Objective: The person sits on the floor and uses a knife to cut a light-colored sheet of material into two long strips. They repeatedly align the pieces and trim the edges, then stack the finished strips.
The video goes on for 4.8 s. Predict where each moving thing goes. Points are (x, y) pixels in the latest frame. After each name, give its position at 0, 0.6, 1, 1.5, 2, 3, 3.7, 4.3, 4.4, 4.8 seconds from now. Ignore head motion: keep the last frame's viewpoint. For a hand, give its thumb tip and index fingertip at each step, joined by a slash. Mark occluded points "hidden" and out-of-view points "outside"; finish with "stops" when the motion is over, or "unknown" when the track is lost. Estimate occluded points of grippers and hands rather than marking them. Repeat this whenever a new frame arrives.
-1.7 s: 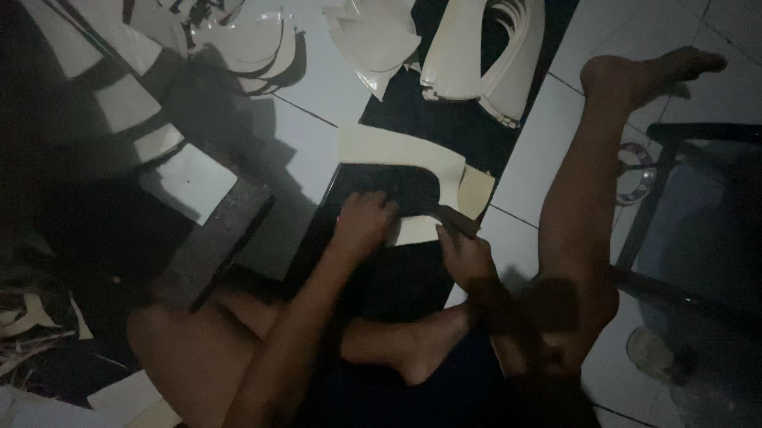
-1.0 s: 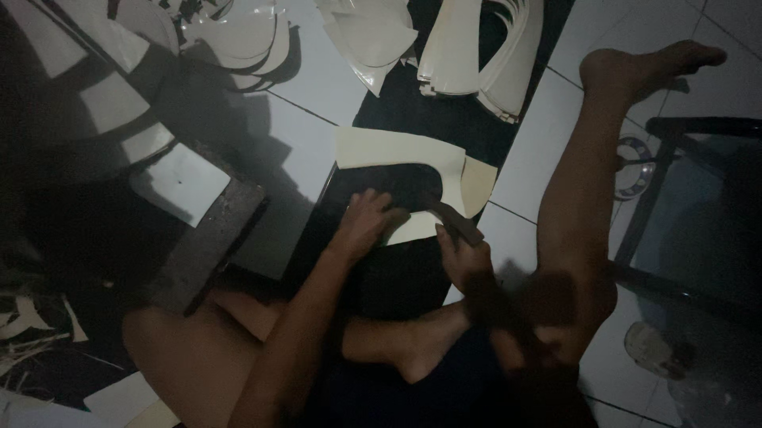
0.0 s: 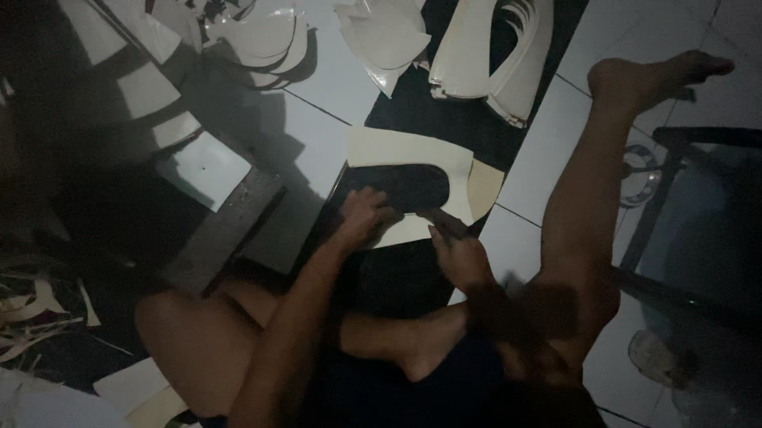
dark hammer: (446, 227) (434, 234) (427, 233) (417, 235) (419, 231) (396, 221) (381, 225) (375, 223) (408, 223) (513, 215)
left hand: (391, 222)/(398, 218) (382, 220)/(387, 218) (372, 218)/(375, 214) (362, 226)/(369, 218) (361, 221)/(366, 215) (358, 213)/(353, 211) (359, 211)/(355, 207) (357, 224)/(342, 209) (364, 214)/(345, 201) (408, 237)/(412, 201)
right hand: (433, 233)/(435, 223) (421, 241)/(417, 222) (418, 236)/(421, 224) (408, 239)/(410, 224) (403, 235)/(406, 228) (387, 231)/(393, 226) (376, 231)/(383, 225) (374, 233)/(382, 230) (405, 228)/(412, 222) (506, 221)/(512, 226)

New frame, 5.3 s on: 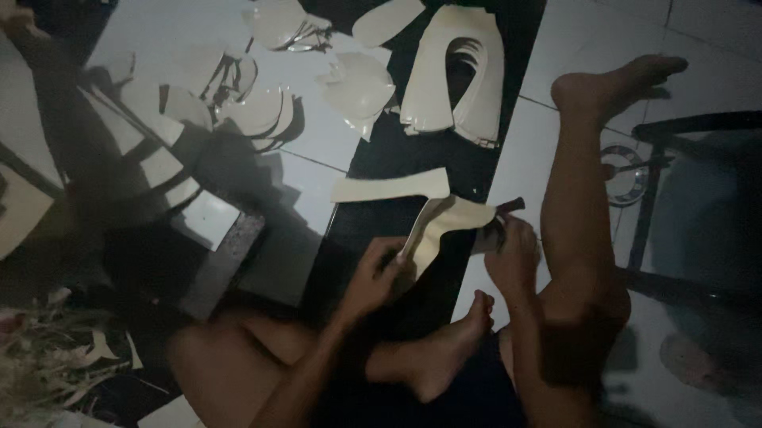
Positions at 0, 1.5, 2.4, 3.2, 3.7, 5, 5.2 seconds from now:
cream U-shaped sheet piece: (429, 216) (408, 264) (385, 218) (399, 211) (402, 218) stops
left hand: (403, 258)/(406, 242) (367, 265)/(382, 246) (354, 234)/(341, 236) (364, 223)/(362, 220) (386, 227)/(388, 223) (401, 235)/(388, 227) (402, 233)/(387, 227)
right hand: (492, 228)/(501, 226) (438, 253)/(419, 232) (398, 243)/(410, 220) (405, 239)/(401, 227) (417, 235)/(420, 222) (428, 226)/(428, 213) (430, 230)/(432, 219)

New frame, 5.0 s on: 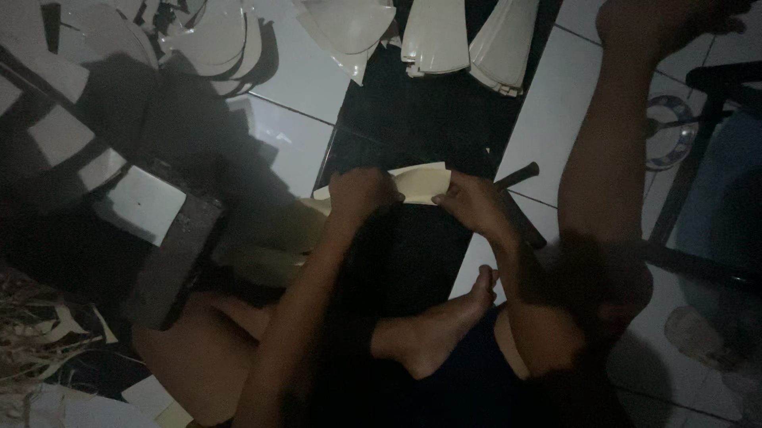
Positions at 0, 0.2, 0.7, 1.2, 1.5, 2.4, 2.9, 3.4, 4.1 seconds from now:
cream U-shaped sheet piece: (407, 185) (407, 185) (408, 184) (403, 183) (394, 184) (374, 193) (381, 197) (379, 194) (387, 190)
left hand: (401, 203)/(386, 192) (402, 202)/(385, 192) (401, 200)/(386, 193) (402, 199)/(389, 192) (378, 189)/(369, 191) (362, 206)/(344, 197) (343, 202)/(330, 195) stops
right hand: (433, 198)/(435, 178) (436, 201)/(438, 185) (439, 199)/(448, 185) (420, 201)/(415, 197) (424, 205)/(418, 199) (387, 205)/(379, 201) (358, 227)/(347, 205) (385, 226)/(374, 200) (363, 211)/(356, 183)

